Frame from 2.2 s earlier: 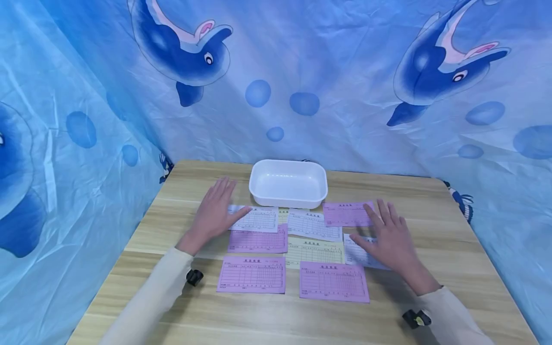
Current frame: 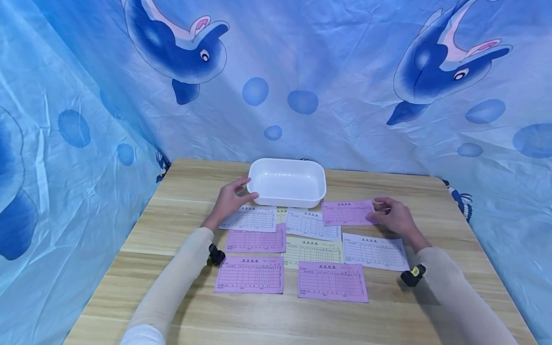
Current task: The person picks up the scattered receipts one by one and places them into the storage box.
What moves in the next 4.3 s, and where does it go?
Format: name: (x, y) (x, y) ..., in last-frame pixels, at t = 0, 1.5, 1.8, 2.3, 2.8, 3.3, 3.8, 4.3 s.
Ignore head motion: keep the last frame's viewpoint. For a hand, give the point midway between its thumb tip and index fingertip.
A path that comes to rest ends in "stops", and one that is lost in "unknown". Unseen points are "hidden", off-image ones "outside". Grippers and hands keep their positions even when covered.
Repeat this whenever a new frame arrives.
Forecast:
pink receipt: (348, 214) (356, 205) (360, 201) (366, 187) (359, 173) (339, 163) (323, 160) (305, 159)
right hand: (369, 209) (379, 206) (383, 202) (390, 190) (382, 175) (361, 167) (345, 161) (325, 161)

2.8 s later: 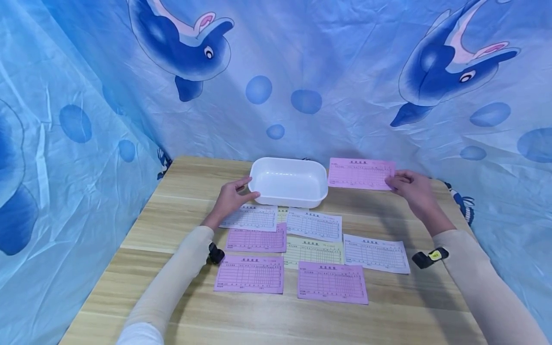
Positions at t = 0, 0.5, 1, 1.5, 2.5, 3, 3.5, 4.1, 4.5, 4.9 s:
pink receipt: (362, 174) (342, 163) (326, 160) (307, 159) (284, 174) (281, 179) (280, 184) stops
right hand: (385, 177) (364, 168) (347, 162) (328, 162) (301, 173) (296, 176) (294, 178) (315, 162) (338, 166) (359, 185)

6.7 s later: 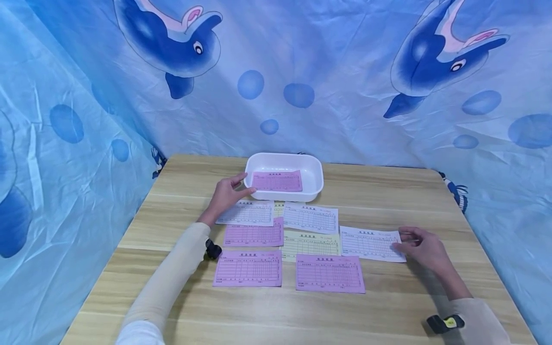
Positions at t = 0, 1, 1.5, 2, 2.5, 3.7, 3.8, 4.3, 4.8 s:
white receipt: (373, 243) (375, 237) (377, 230) (376, 214) (369, 199) (332, 167) (328, 165) (309, 159) (293, 161)
right hand: (393, 239) (400, 241) (403, 232) (403, 219) (397, 200) (357, 168) (353, 166) (332, 159) (314, 160)

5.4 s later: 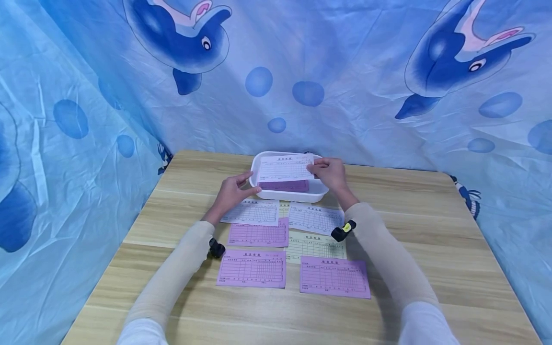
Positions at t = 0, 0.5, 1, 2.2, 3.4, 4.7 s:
white receipt: (286, 168) (282, 174) (282, 179) stops
right hand: (306, 165) (299, 170) (296, 172) (337, 178) (362, 246) (358, 267)

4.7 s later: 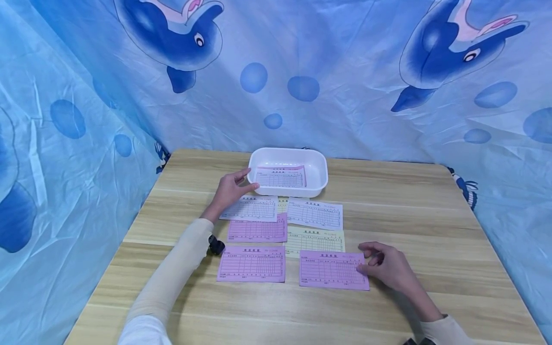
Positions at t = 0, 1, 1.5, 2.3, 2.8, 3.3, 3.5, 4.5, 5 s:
pink receipt: (334, 270) (336, 267) (337, 261) (339, 240) (331, 214) (319, 189) (315, 183) (295, 156) (285, 162)
right hand: (357, 261) (359, 260) (361, 251) (364, 231) (357, 208) (346, 181) (341, 174) (318, 150) (305, 155)

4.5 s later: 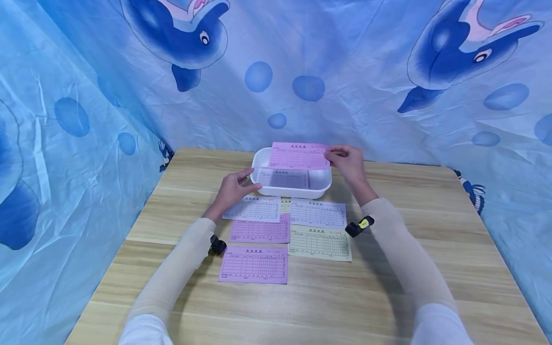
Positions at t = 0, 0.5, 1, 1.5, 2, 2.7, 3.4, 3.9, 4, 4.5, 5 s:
pink receipt: (299, 156) (289, 162) (284, 171) (283, 175) stops
right hand: (322, 151) (309, 155) (300, 162) (299, 164) (311, 156) (333, 180) (345, 206) (342, 208) stops

